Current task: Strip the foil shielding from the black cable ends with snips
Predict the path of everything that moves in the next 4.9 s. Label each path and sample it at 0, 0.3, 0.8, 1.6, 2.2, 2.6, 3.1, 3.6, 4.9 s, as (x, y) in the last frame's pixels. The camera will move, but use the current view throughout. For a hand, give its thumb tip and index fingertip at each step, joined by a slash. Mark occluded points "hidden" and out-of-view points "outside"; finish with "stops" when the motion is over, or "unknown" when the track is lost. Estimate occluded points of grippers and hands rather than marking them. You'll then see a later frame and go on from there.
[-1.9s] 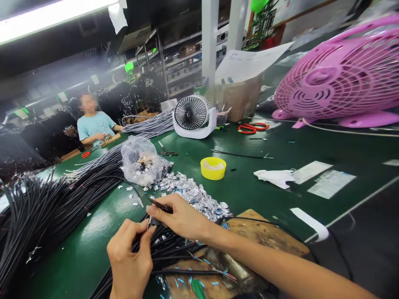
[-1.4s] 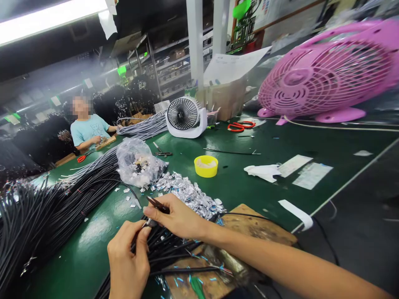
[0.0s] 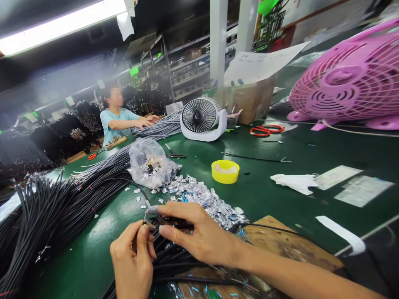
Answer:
dark metal snips: (175, 222) (176, 221) (176, 222) (180, 220) (185, 203) (177, 208) (180, 212) (181, 220) (181, 244)
black cable with foil-shielded end: (144, 223) (148, 224) (148, 224) (152, 229) (156, 227) (164, 233) (158, 227) (148, 226) (162, 248)
left hand: (144, 224)/(156, 232) (149, 226)/(156, 232) (149, 226)/(153, 224) (156, 231)/(162, 243) (158, 229)/(165, 228) (160, 234)/(172, 242) (156, 228)/(164, 239) (144, 224)/(152, 246) (162, 236)/(164, 263)
right hand: (159, 224)/(148, 219) (158, 219)/(152, 223) (159, 220)/(155, 222) (159, 221)/(155, 225) (162, 200)/(174, 219) (156, 216)/(177, 225) (162, 215)/(178, 226) (159, 215)/(157, 224) (180, 242)/(168, 229)

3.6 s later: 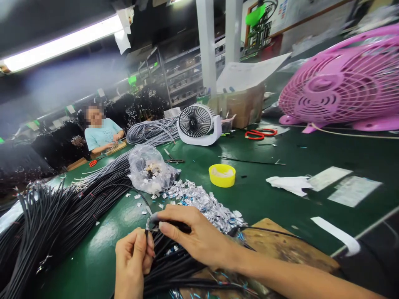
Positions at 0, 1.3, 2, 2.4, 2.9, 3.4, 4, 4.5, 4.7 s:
dark metal snips: (178, 225) (180, 249) (200, 291) (186, 259) (190, 220) (170, 221) (173, 222) (175, 228) (173, 243)
black cable with foil-shielded end: (147, 232) (161, 253) (188, 273) (179, 280) (144, 226) (151, 228) (154, 236) (153, 241) (151, 239)
left hand: (143, 229)/(152, 252) (161, 241)/(164, 269) (185, 266)/(192, 295) (183, 281)/(177, 295) (147, 228)/(148, 235) (153, 230)/(158, 237) (158, 236)/(159, 250) (147, 240)/(155, 246) (143, 240)/(151, 246)
right hand: (157, 220)/(156, 229) (178, 247)/(167, 234) (214, 285)/(221, 291) (196, 282)/(195, 284) (175, 231)/(175, 238) (156, 222)/(160, 230) (163, 229)/(164, 231) (156, 244)/(175, 249) (157, 253)/(177, 256)

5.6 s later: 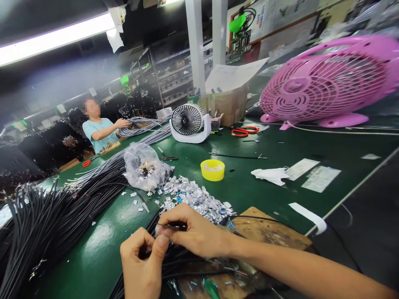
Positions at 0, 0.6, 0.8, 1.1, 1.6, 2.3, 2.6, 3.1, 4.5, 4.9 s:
dark metal snips: (175, 227) (177, 221) (176, 224) (178, 248) (176, 224) (178, 218) (176, 227) (180, 235) (180, 225) (181, 222)
black cable with foil-shielded end: (157, 237) (154, 232) (159, 235) (153, 232) (154, 228) (152, 236) (152, 235) (160, 241) (150, 238) (148, 233)
left hand: (162, 233)/(155, 263) (155, 229)/(160, 243) (157, 232)/(161, 254) (148, 226)/(155, 255) (156, 230)/(160, 249) (151, 236)/(153, 248) (149, 234)/(152, 248) (161, 242)/(166, 252) (146, 237)/(151, 241) (146, 233)/(151, 236)
right hand: (161, 233)/(167, 247) (161, 225)/(171, 235) (161, 228)/(175, 237) (167, 237)/(167, 243) (159, 229)/(158, 229) (159, 222)/(163, 227) (163, 236)/(167, 239) (173, 245)/(176, 250) (157, 228)/(162, 240) (157, 223)/(160, 234)

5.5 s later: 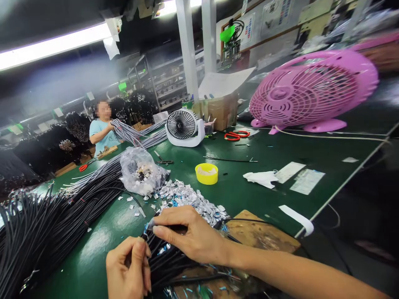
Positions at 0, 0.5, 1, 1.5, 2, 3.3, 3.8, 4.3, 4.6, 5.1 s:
dark metal snips: (176, 228) (171, 224) (171, 223) (186, 187) (199, 167) (168, 225) (179, 199) (168, 242) (175, 193) (174, 220)
black cable with foil-shielded end: (145, 237) (153, 237) (154, 240) (149, 232) (150, 227) (147, 233) (147, 236) (151, 238) (153, 240) (153, 234)
left hand: (141, 235)/(151, 260) (153, 239)/(158, 250) (159, 239)/(159, 252) (152, 234)/(151, 239) (151, 228)/(153, 236) (147, 236)/(153, 262) (146, 237)/(151, 256) (149, 235)/(154, 258) (152, 235)/(150, 255) (153, 236)/(154, 252)
right hand: (152, 225)/(157, 238) (152, 230)/(167, 237) (153, 230)/(169, 237) (181, 186)/(177, 185) (196, 170)/(199, 166) (152, 230)/(161, 235) (160, 201)/(171, 215) (158, 237)/(162, 244) (159, 197)/(173, 209) (156, 220)/(163, 232)

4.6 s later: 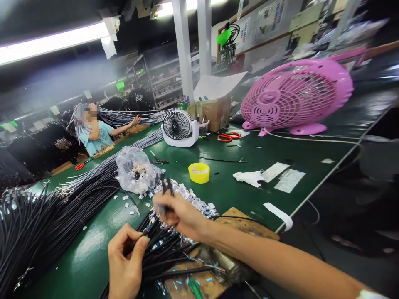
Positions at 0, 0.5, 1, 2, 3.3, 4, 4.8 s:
dark metal snips: (166, 191) (165, 217) (172, 247) (167, 222) (169, 221) (171, 214) (166, 216)
black cable with foil-shielded end: (145, 236) (145, 230) (144, 231) (145, 229) (154, 242) (157, 243) (154, 237)
left hand: (144, 231)/(142, 250) (145, 231)/(146, 247) (143, 227)/(144, 244) (144, 230)/(144, 249) (157, 239)/(161, 256) (160, 243)/(163, 250) (159, 240)/(162, 253)
right hand: (151, 195)/(165, 206) (148, 217)/(154, 228) (153, 238)/(152, 242) (155, 227)/(159, 235) (156, 234)/(164, 240) (152, 224)/(166, 238) (149, 213)/(166, 222)

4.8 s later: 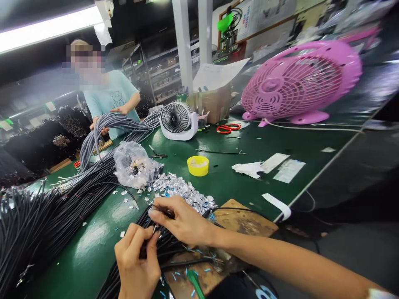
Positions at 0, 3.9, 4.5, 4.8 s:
dark metal snips: (164, 211) (175, 162) (157, 211) (158, 211)
black cable with foil-shielded end: (152, 233) (141, 221) (137, 219) (135, 220)
left hand: (157, 235)/(160, 248) (142, 221)/(148, 230) (136, 223)/(142, 223) (133, 224)/(138, 227)
right hand: (146, 208)/(163, 217) (146, 174)/(143, 175) (144, 212)/(148, 220) (147, 211)/(152, 221)

